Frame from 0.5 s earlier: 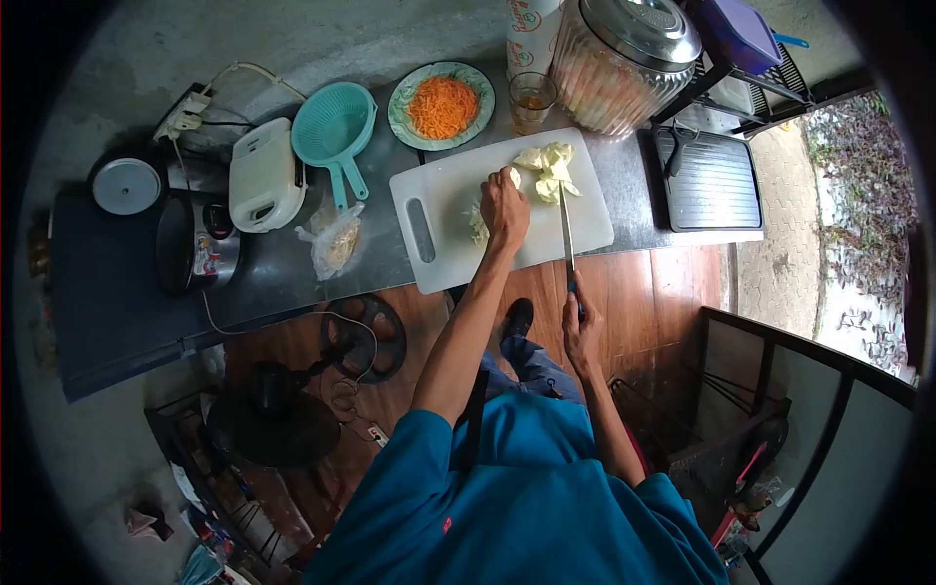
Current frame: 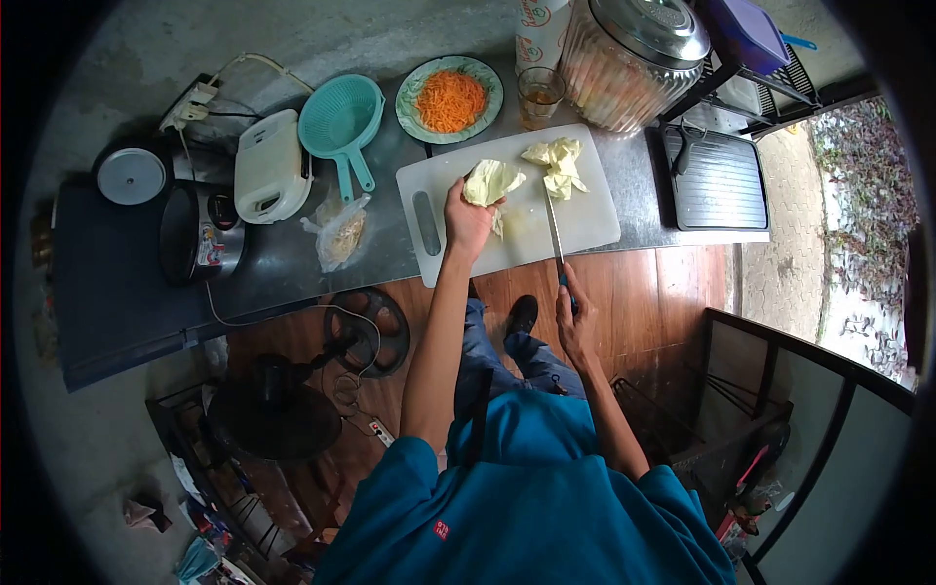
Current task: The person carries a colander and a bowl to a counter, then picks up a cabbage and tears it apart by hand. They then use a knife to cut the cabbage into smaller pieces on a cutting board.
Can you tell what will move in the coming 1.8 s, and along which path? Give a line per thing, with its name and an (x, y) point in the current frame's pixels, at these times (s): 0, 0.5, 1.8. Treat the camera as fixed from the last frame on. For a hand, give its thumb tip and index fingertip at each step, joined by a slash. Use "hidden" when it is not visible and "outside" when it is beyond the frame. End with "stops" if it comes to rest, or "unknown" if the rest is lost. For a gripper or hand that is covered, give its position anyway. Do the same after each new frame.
blue-handled knife: (557, 243) (495, 258) (478, 200)
pale green cabbage wedge: (491, 181) (438, 206) (474, 234)
left hand: (457, 177)/(482, 165) (412, 207)/(426, 193) (454, 243)/(472, 228)
right hand: (563, 289)/(566, 267) (511, 291)/(508, 268) (469, 261)/(493, 225)

